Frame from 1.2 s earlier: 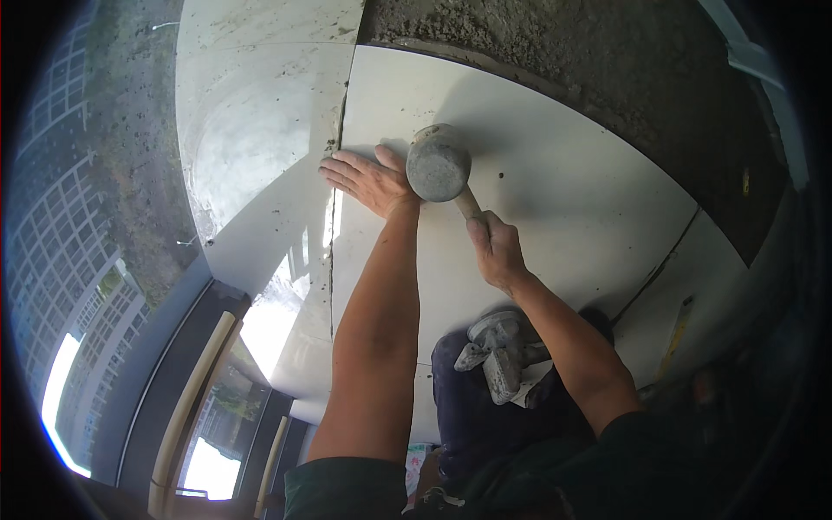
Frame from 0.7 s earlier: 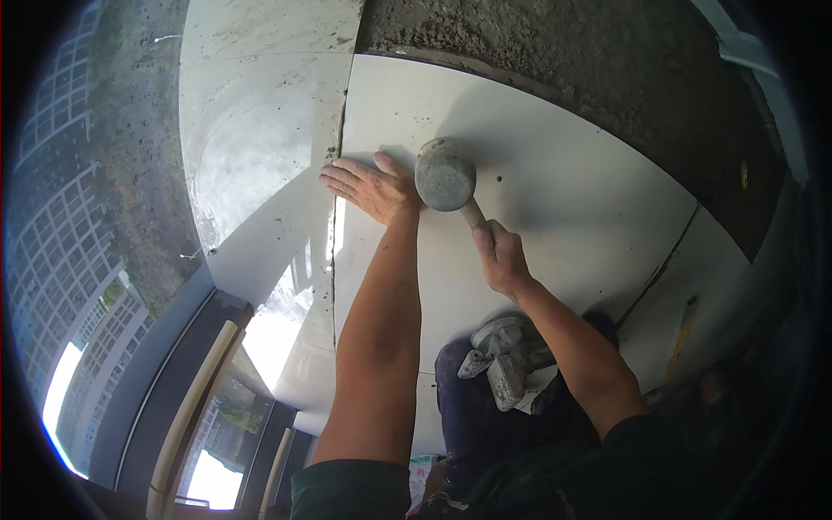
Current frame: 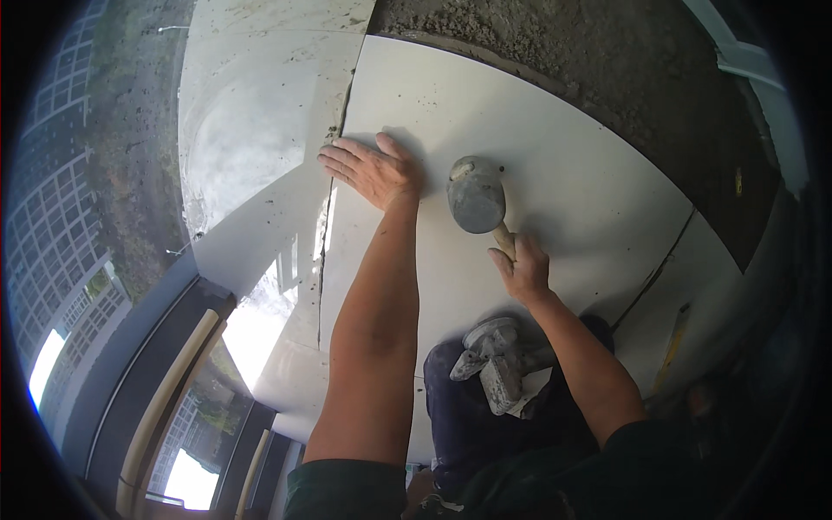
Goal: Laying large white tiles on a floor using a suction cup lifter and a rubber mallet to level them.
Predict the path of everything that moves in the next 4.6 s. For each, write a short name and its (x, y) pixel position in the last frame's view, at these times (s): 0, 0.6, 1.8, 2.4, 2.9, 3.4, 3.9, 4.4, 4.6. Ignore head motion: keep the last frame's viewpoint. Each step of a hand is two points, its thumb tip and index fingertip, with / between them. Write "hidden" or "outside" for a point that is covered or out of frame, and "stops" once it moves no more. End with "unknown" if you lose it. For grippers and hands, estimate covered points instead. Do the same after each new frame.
rubber mallet with wooden handle: (484, 208) (514, 180) (388, 394) (407, 338) (435, 364) (526, 393) (562, 372) (541, 370) (532, 364)
left hand: (379, 132)/(330, 140) (423, 263)/(395, 239) (372, 294)/(333, 286) (353, 302)/(316, 294) (400, 330)/(387, 316) (498, 351)/(502, 336) (500, 354)/(511, 342) (491, 376)/(507, 348) (488, 375)/(505, 344)
right hand: (492, 246)/(504, 236) (514, 228)/(528, 209) (409, 404)/(407, 371) (421, 362)/(426, 352) (450, 386)/(454, 376) (541, 412)/(544, 399) (560, 398)/(554, 387) (544, 392)/(545, 384) (540, 383)/(542, 376)

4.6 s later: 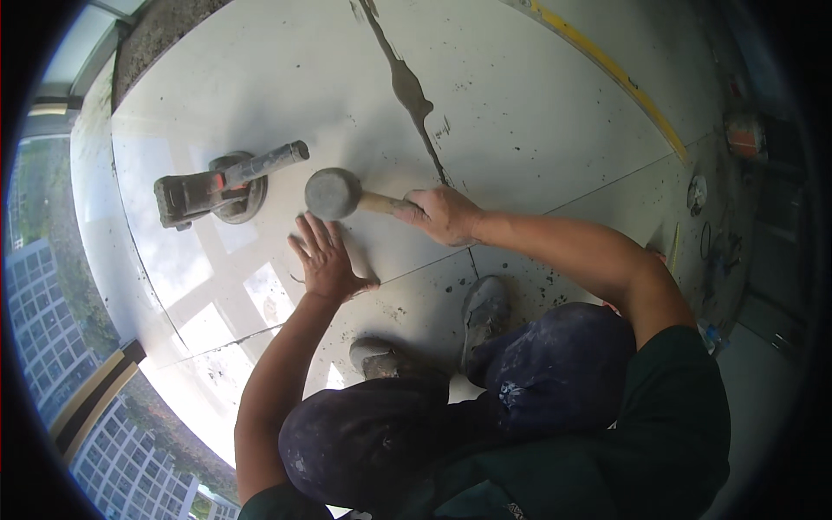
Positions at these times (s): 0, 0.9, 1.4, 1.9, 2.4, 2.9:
rubber mallet with wooden handle: (350, 198) (355, 231) (414, 239) (627, 194) (630, 223) (630, 223)
left hand: (374, 284)/(324, 218) (352, 284)/(315, 214) (360, 284)/(317, 215) (321, 307)/(287, 246) (451, 110)/(425, 83) (497, 17)/(508, 3)
right hand: (397, 212)/(413, 210) (400, 247)/(417, 248) (472, 261)/(488, 258) (632, 227)/(637, 227) (678, 202)/(691, 197) (693, 210)/(692, 207)

